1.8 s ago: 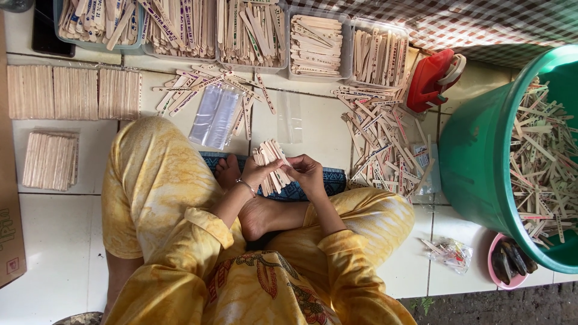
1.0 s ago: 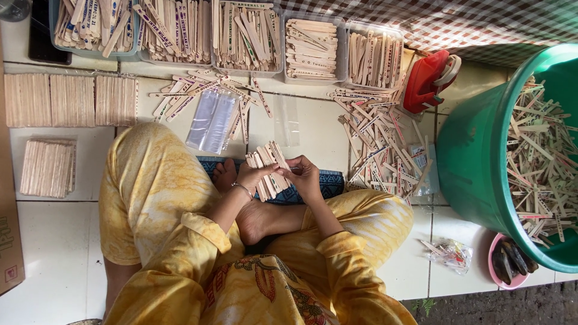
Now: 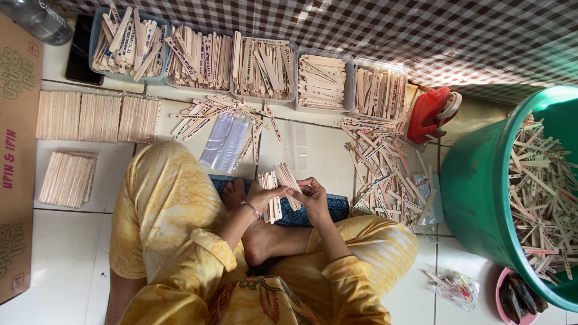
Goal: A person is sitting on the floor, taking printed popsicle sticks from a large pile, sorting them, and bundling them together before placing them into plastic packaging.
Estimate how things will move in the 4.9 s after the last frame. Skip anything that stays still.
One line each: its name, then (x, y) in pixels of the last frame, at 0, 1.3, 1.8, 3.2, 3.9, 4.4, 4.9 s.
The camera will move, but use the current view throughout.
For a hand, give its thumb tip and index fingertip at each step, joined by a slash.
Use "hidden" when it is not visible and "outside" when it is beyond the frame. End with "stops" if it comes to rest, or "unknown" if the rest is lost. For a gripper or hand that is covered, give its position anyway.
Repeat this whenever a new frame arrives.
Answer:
left hand: (291, 188)/(283, 185) (294, 185)/(289, 183) (288, 185)/(282, 184) (289, 183)/(284, 180) (291, 185)/(284, 179) (288, 178)/(278, 170) (276, 170)/(267, 159)

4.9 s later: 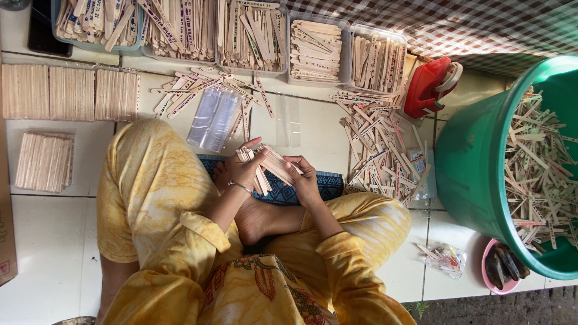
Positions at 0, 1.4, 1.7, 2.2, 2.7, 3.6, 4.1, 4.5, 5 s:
bundle of printed popsicle sticks: (269, 166) (270, 172) (276, 168) (275, 168) (278, 169) (278, 168) (278, 166) stops
left hand: (268, 150)/(258, 138) (279, 162)/(270, 146) (269, 166)/(268, 159) (275, 165)/(273, 158) (286, 165)/(280, 164) (282, 163)/(272, 165) (280, 164)/(274, 164) (279, 165)/(274, 162) (268, 155)/(269, 170)
right hand: (287, 163)/(285, 158) (267, 185)/(275, 149) (269, 176)/(285, 144) (271, 172)/(287, 141) (276, 175)/(290, 142) (280, 170)/(297, 139) (272, 177)/(292, 142) (278, 175)/(302, 135) (268, 180)/(295, 141)

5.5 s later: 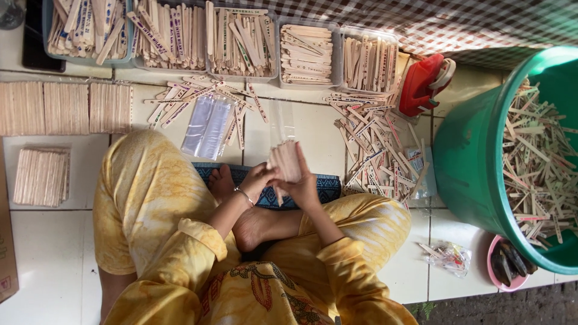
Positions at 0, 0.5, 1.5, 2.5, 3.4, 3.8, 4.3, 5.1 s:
bundle of printed popsicle sticks: (286, 163) (369, 137) (324, 144) (292, 143) (296, 146) (308, 144) (301, 142) (316, 137)
left hand: (280, 169)/(279, 168) (328, 141)/(326, 132) (324, 138)/(317, 138) (291, 125)/(282, 133) (292, 157)/(300, 128) (299, 162)/(309, 130) (297, 157)/(301, 121) (281, 151)/(282, 150)
right hand: (269, 184)/(296, 142) (349, 150)/(383, 119) (319, 169)/(335, 125) (293, 159)/(300, 131) (296, 158)/(300, 132) (317, 147)/(321, 123) (302, 159)/(308, 130) (313, 158)/(330, 131)

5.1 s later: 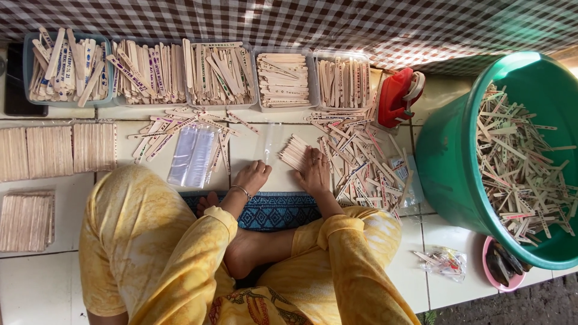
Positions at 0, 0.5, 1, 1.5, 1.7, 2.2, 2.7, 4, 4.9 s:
bundle of printed popsicle sticks: (296, 153) (295, 153) (293, 152) (297, 151) (288, 169) (288, 174) (285, 176) (280, 178) (282, 166)
clear plastic bag: (269, 144) (265, 145) (258, 139) (242, 139) (249, 138) (254, 142) (257, 144) (257, 144) (254, 141)
left hand: (264, 170)/(264, 169) (258, 169)/(260, 168) (265, 156)/(261, 157) (264, 153)/(263, 154) (271, 151)/(269, 152) (269, 159)/(272, 154) (271, 165)/(279, 159) (264, 168)/(275, 163) (264, 171)/(269, 159)
right hand: (296, 174)/(309, 147) (295, 173)/(307, 145) (293, 169)/(301, 145) (297, 167)/(306, 144) (292, 187)/(292, 159) (295, 191)/(293, 166) (292, 193)/(290, 168) (287, 195)/(282, 169) (285, 184)/(287, 158)

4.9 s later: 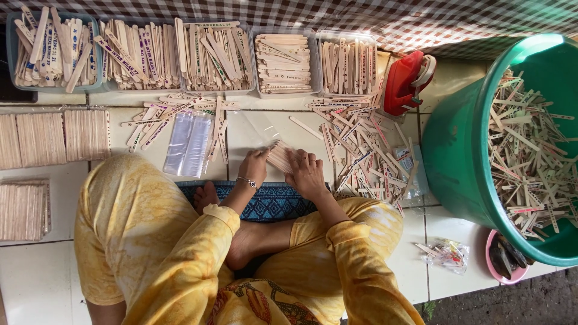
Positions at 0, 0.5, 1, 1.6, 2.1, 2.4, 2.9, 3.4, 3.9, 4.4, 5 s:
bundle of printed popsicle sticks: (283, 158) (285, 155) (285, 158) (281, 149) (276, 149) (268, 146) (264, 147) (268, 154) (266, 152) stops
clear plastic bag: (253, 132) (252, 144) (255, 153) (275, 148) (274, 149) (266, 146) (263, 147) (266, 154) (265, 152) stops
single popsicle stick: (306, 127) (306, 127) (306, 127) (306, 127) (304, 127) (307, 139) (296, 149) (291, 146) (287, 146) (286, 154) hidden
left hand: (264, 162)/(269, 150) (278, 169)/(282, 154) (272, 177)/(280, 147) (294, 169)/(291, 141) (288, 166)/(292, 144) (279, 163)/(277, 133) (277, 164)/(273, 134) (278, 174)/(281, 146) (282, 169)/(283, 143) (284, 166)/(286, 141) (286, 165)/(285, 141)
right hand: (285, 176)/(288, 149) (289, 174)/(291, 144) (284, 177)/(299, 136) (302, 158)/(303, 156) (311, 140)/(311, 128) (317, 149)/(316, 144) (302, 154)/(303, 151) (302, 149)/(305, 145) (302, 147)/(300, 138) (303, 155)/(296, 150) (301, 155)/(295, 148)

